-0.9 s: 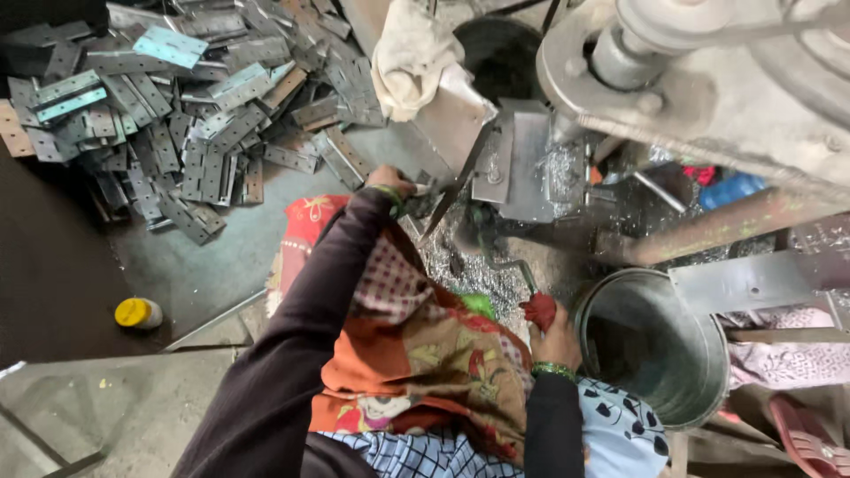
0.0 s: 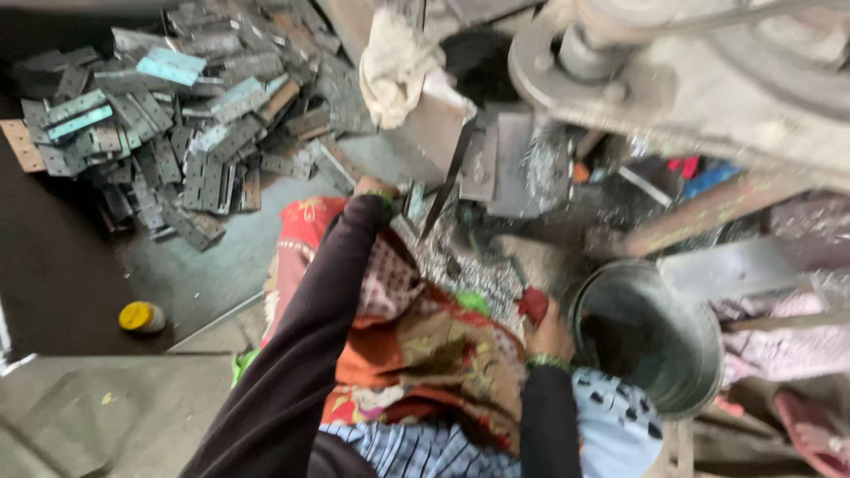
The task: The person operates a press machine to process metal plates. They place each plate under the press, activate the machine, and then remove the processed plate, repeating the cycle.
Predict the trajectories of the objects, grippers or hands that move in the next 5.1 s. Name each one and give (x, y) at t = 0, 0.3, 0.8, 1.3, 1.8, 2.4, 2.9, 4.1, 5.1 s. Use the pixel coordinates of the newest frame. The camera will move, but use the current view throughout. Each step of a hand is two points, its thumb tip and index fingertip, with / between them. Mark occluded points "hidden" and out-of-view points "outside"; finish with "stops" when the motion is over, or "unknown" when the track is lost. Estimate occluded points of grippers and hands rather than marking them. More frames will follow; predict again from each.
steel hinge plate: (416, 203) (481, 221) (502, 199) (509, 186) (494, 195) (493, 195) (493, 194) (503, 156) (505, 210)
lever with red cloth-wrapped handle: (533, 305) (533, 304) (533, 306) (555, 286) (554, 293) (554, 295) (553, 298) (552, 297) (533, 305)
left hand: (402, 191)/(394, 181) (456, 219)/(449, 204) (520, 223)/(501, 181) (530, 218)/(509, 175) (520, 218)/(509, 185) (507, 211)/(509, 189) (508, 205)/(510, 185) (512, 176)/(513, 154) (494, 217)/(515, 208)
right hand: (525, 322)/(552, 296) (524, 324)/(552, 298) (526, 325)/(551, 300) (544, 305)/(579, 294) (546, 313)/(577, 302) (545, 312)/(573, 297) (544, 318)/(571, 302) (548, 316)/(573, 302) (522, 319)/(555, 300)

